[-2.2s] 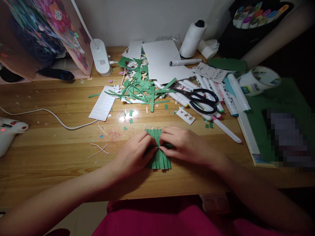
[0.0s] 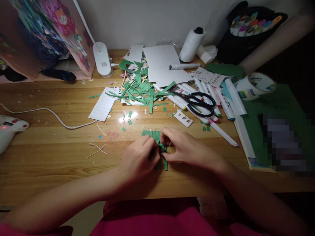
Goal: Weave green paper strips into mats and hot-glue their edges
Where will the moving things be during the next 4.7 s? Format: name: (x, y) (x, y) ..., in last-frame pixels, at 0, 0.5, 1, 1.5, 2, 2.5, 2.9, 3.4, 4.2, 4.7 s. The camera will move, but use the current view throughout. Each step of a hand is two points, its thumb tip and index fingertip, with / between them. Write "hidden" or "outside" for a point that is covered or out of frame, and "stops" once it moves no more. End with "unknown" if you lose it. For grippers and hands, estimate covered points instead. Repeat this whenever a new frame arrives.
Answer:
left hand: (157, 149)/(155, 152) (157, 149)/(155, 153) (157, 150)/(156, 152) (157, 149)/(158, 150) (160, 149)/(159, 149) (159, 174)/(164, 159) (159, 176)/(164, 159) (159, 175)/(164, 159) (145, 117)/(141, 118) (142, 104)/(141, 108)
right hand: (164, 152)/(166, 146) (162, 141)/(168, 139) (162, 131)/(168, 131) (170, 149)/(166, 153) (169, 148)/(173, 147) (161, 148)/(161, 145) (160, 147)/(161, 148) (169, 147)/(168, 146) (162, 124)/(164, 131) (165, 123)/(166, 128)

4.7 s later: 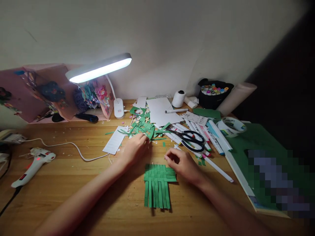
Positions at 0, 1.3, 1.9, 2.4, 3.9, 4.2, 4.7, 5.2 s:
green paper strip: (151, 134) (152, 184) (150, 186) (150, 186) (158, 184) (159, 187) (159, 185) (161, 183)
left hand: (147, 140)/(146, 144) (150, 210)/(146, 183) (146, 189)/(146, 182) (147, 192)/(147, 182) (151, 187)/(148, 185) stops
right hand: (165, 157)/(166, 161) (156, 186)/(154, 187) (156, 190)/(154, 190) (153, 186)/(153, 188) (157, 172)/(155, 181) (156, 193)/(152, 179) (156, 186)/(156, 182) (160, 162)/(155, 170)

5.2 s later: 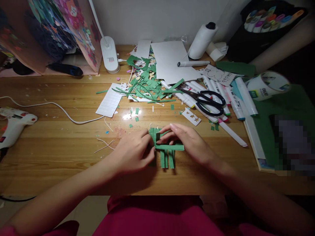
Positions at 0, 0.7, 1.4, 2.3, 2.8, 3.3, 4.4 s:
left hand: (155, 149)/(151, 148) (157, 148)/(150, 147) (164, 151)/(158, 150) (160, 148)/(158, 148) (162, 150)/(158, 149) (161, 151)/(160, 150) (164, 149)/(161, 149)
right hand: (169, 126)/(161, 134) (166, 153)/(164, 150) (167, 148)/(165, 146) (171, 155)/(171, 148) (168, 139)/(167, 132) (173, 126)/(170, 127) (174, 149)/(176, 149)

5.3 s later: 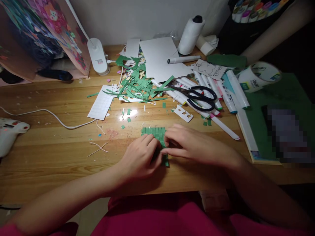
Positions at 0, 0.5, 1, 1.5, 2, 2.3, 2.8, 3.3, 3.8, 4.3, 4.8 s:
woven green paper mat: (156, 146) (155, 146) (155, 145) (155, 145) (154, 144) (153, 145) (153, 146) (152, 146) (153, 147) (156, 149) (152, 152)
green paper strip: (163, 150) (163, 147) (164, 144) (164, 142) (161, 146) (158, 148) (155, 148) (151, 149) (151, 150) (161, 153) (161, 153)
left hand: (162, 153)/(159, 152) (164, 148)/(159, 146) (163, 149)/(159, 148) (163, 152)/(159, 149) (157, 157)/(161, 152) (161, 175)/(163, 159) (167, 177)/(164, 160) (167, 178)/(162, 161) (166, 180)/(165, 165) (144, 137)/(147, 139) (108, 96)/(109, 97)
right hand: (164, 150)/(170, 148) (168, 157)/(167, 146) (168, 144)/(168, 144) (165, 139)/(170, 140) (171, 146)/(170, 150) (166, 147)/(166, 147) (160, 148)/(163, 147) (156, 148)/(158, 149) (149, 150)/(151, 149) (158, 129)/(159, 137) (159, 129)/(161, 137)

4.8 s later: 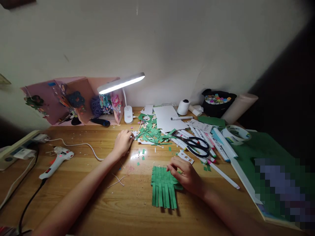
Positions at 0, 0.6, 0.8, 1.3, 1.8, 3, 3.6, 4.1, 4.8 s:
green paper strip: (170, 133) (170, 133) (169, 132) (168, 125) (167, 159) (165, 185) (165, 188) (166, 187) (156, 179)
green paper strip: hidden hidden hidden (161, 125) (162, 154) (145, 153) stops
left hand: (133, 137)/(133, 138) (160, 135)/(156, 135) (167, 137)/(162, 138) (163, 131)/(158, 135) (159, 162)/(156, 163) (157, 191)/(155, 182) (156, 187)/(156, 182) (154, 186)/(155, 189) (154, 185)/(151, 193)
right hand: (169, 166)/(170, 174) (166, 171)/(168, 178) (167, 170)/(169, 177) (167, 171)/(169, 178) (167, 159)/(167, 164) (163, 187)/(163, 188) (163, 190)/(162, 192) (162, 189)/(161, 190) (161, 202)/(156, 178)

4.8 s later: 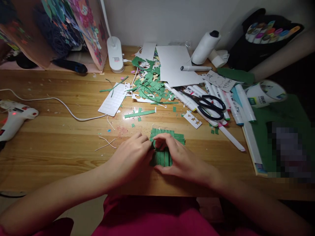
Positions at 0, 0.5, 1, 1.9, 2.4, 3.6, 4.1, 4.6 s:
green paper strip: (155, 144) (155, 143) (153, 146) (172, 156) (168, 153) stops
left hand: (150, 149)/(147, 156) (150, 149)/(148, 154) (151, 149)/(150, 153) (154, 150)/(149, 150) (156, 152)/(153, 155) (152, 149)/(148, 146) (152, 147)/(150, 146) (157, 158)/(156, 158)
right hand: (158, 164)/(154, 143) (159, 149)/(156, 140) (159, 145)/(156, 144) (168, 149)/(164, 154) (164, 154)/(162, 156) (167, 153)/(169, 154) stops

